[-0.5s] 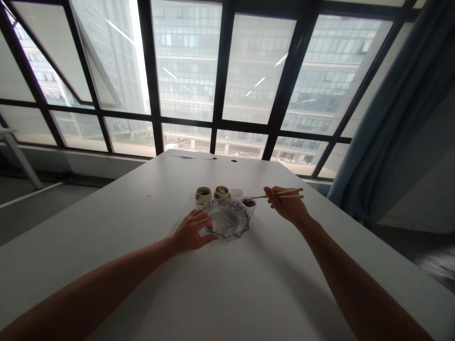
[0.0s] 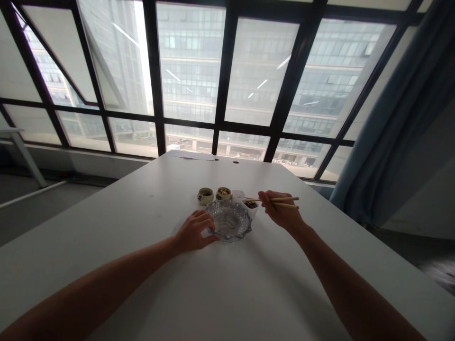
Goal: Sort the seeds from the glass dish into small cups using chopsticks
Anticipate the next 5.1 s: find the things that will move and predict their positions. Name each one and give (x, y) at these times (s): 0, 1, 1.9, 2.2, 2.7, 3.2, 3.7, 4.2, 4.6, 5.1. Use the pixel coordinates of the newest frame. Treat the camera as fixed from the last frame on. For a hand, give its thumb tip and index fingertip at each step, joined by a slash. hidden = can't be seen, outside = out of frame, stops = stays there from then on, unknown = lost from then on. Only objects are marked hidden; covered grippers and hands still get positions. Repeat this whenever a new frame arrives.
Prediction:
pair of wooden chopsticks: (272, 201) (273, 201) (232, 221) (227, 222) stops
white cup with dark seeds: (251, 207) (251, 207) (251, 207) (251, 207) (250, 205) (278, 203) (302, 204) stops
translucent white cup: (239, 196) (239, 196) (239, 196) (239, 196) (239, 196) (239, 196) (239, 196) (251, 197) (286, 202) (289, 201)
left hand: (221, 238)/(212, 231) (221, 238)/(212, 232) (220, 240)/(213, 231) (215, 236)/(212, 230) (210, 219)/(212, 223) stops
right hand: (260, 193)/(263, 206) (260, 193)/(265, 206) (228, 221)/(226, 219) (228, 222)/(218, 219) (244, 203)/(250, 193) (275, 199)/(281, 191) (269, 190)/(275, 184) (248, 200)/(247, 190) (275, 196)/(274, 190) (222, 186)/(222, 183)

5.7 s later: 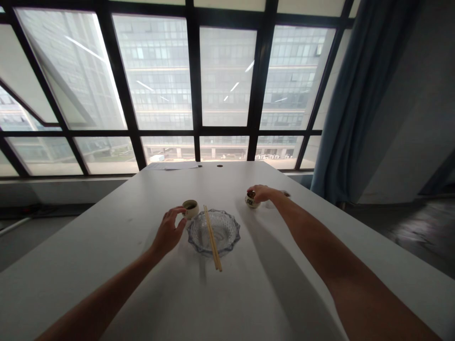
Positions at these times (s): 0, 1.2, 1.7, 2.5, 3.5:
pair of wooden chopsticks: (213, 238) (229, 240) (227, 238) (305, 234) (314, 228)
clear glass dish: (214, 232) (212, 235) (211, 231) (288, 226) (310, 225)
ceramic cup with green seeds: (190, 209) (237, 196) (244, 197) stops
left hand: (184, 218)/(186, 212) (242, 200)/(242, 190) (214, 196)/(208, 201) (278, 219)/(277, 226) (206, 234)/(199, 222)
right hand: (252, 201)/(249, 194) (218, 226)/(216, 224) (216, 225)/(213, 222) (289, 220)/(278, 211) (216, 235)/(219, 223)

